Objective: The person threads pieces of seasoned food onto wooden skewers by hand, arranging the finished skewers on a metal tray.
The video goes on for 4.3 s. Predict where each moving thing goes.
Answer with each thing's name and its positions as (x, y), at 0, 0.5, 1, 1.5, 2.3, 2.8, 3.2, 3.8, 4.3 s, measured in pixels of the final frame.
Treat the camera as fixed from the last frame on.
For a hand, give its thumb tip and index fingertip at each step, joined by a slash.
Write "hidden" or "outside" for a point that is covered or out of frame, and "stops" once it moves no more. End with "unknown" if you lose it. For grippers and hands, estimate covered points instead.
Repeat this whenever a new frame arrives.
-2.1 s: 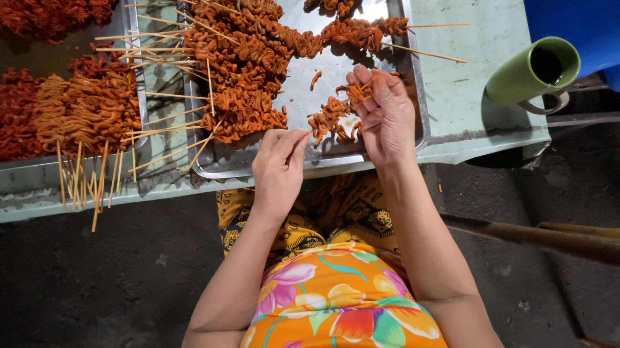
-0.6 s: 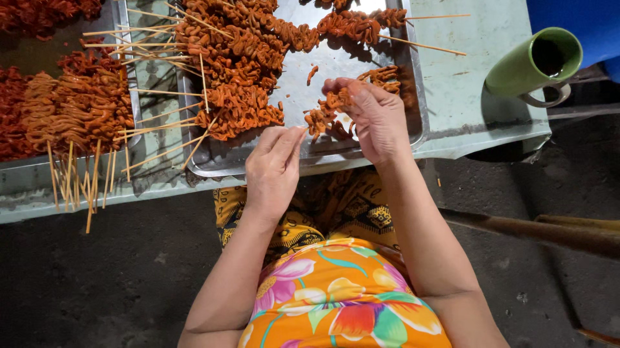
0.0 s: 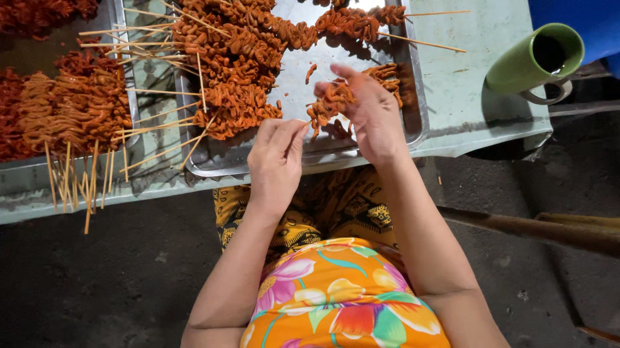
wooden skewer with orange intestines: (329, 104) (315, 99) (311, 103) (319, 104) (324, 104) (315, 107) (317, 110) stops
orange intestine strand: (341, 94) (337, 96) (345, 86) (338, 94) (340, 98) (344, 98) (358, 97) (364, 95) (352, 91)
left hand: (305, 130)/(302, 124) (284, 128)/(280, 121) (283, 131)/(279, 125) (289, 132)/(284, 125) (294, 132)/(291, 125) (287, 136)/(284, 129) stops
right hand: (357, 82)/(338, 73) (342, 107)/(339, 98) (364, 90)/(361, 79) (345, 110)/(337, 100) (340, 117)/(331, 118) (348, 95)/(350, 82) (373, 75)/(363, 73) (374, 76)/(356, 74) (359, 85)/(353, 78)

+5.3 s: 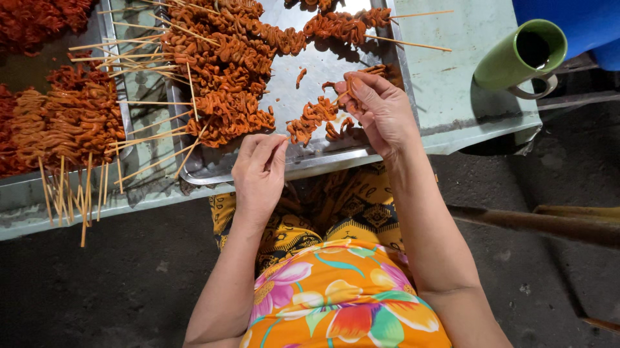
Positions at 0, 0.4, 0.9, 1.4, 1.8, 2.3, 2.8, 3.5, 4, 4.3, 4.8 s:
orange intestine strand: (351, 95) (348, 94) (345, 90) (334, 86) (332, 86) (340, 89) (344, 86) (338, 87) (339, 91) (333, 94) (328, 93)
right hand: (357, 82)/(351, 76) (357, 83)/(354, 77) (349, 85)/(345, 72) (345, 101)/(344, 82) (348, 97)/(344, 81) (365, 82)/(356, 75) (360, 85)/(354, 74) (354, 90)/(350, 82) (357, 87)/(356, 82) (345, 95)/(345, 90) (333, 99)/(330, 84)

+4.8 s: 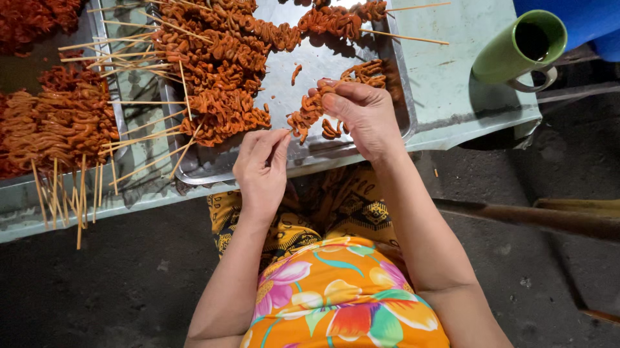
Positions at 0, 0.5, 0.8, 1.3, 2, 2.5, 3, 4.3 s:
wooden skewer with orange intestines: (310, 110) (298, 94) (294, 97) (301, 99) (320, 110) stops
orange intestine strand: (329, 130) (329, 130) (327, 128) (332, 112) (358, 95) (355, 98) (350, 92) (348, 94)
left hand: (287, 137)/(284, 132) (277, 127)/(273, 122) (273, 129)/(268, 124) (275, 132)/(270, 127) (289, 140)/(286, 133) stops
right hand: (328, 97)/(325, 82) (352, 90)/(354, 74) (327, 133)/(336, 121) (339, 102)/(343, 97) (368, 77)/(368, 74) (364, 79)/(363, 77) (362, 83)/(361, 76) (356, 90)/(356, 86)

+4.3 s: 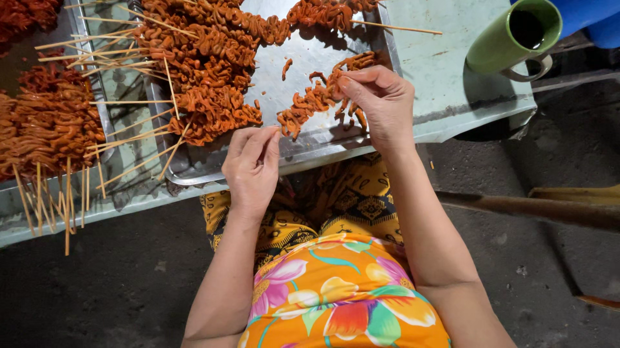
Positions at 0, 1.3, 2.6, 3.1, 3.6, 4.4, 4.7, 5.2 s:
right hand: (346, 84)/(347, 79) (350, 74)/(352, 67) (342, 84)/(342, 72) (351, 74)/(349, 58) (340, 85)/(332, 79) (353, 76)/(347, 68) (354, 77)/(349, 70) (346, 85)/(340, 80)

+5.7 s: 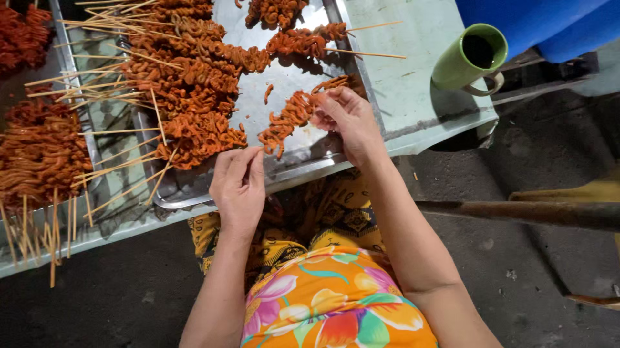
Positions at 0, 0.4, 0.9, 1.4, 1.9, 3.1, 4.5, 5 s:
wooden skewer with orange intestines: (289, 118) (291, 121) (291, 120) (291, 121) (288, 124) (247, 109) (252, 115) (256, 111)
left hand: (258, 152)/(255, 146) (263, 156)/(258, 150) (262, 156)/(259, 149) (263, 157)/(260, 150) (262, 155)/(258, 148) (231, 149)/(226, 145) (233, 150)/(228, 145) (235, 150)/(231, 146)
right hand: (325, 97)/(322, 97) (328, 92)/(327, 87) (324, 97)/(320, 88) (326, 96)/(320, 88) (315, 108)/(312, 104) (324, 121)/(316, 108) (295, 127)/(292, 121) (284, 147)/(282, 144)

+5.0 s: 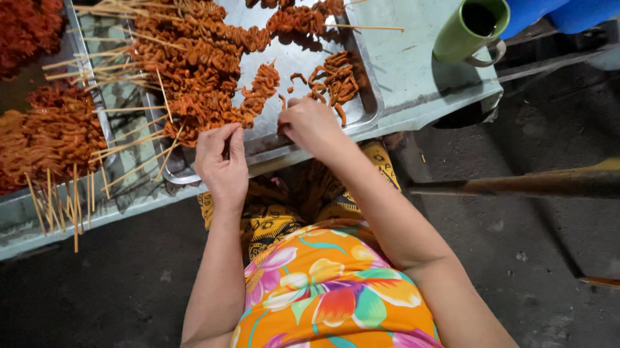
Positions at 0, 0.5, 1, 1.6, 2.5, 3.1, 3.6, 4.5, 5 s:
wooden skewer with orange intestines: (259, 93) (258, 98) (258, 96) (258, 97) (259, 96) (267, 102) (276, 108) stops
orange intestine strand: hidden hidden hidden hidden (331, 66) (316, 71) (313, 80) (305, 80) (301, 79)
left hand: (239, 131)/(235, 128) (240, 132)/(235, 129) (239, 130)/(234, 127) (239, 132)/(233, 128) (240, 132)/(235, 128) (245, 139)/(240, 135) (248, 149)/(243, 142) stops
right hand: (288, 130)/(286, 127) (344, 102)/(339, 96) (328, 97)/(328, 91) (320, 78)/(317, 73) (335, 87)/(327, 80) (343, 67)/(332, 52) (325, 64)/(320, 59) (314, 72)/(312, 66) (312, 79)/(308, 68)

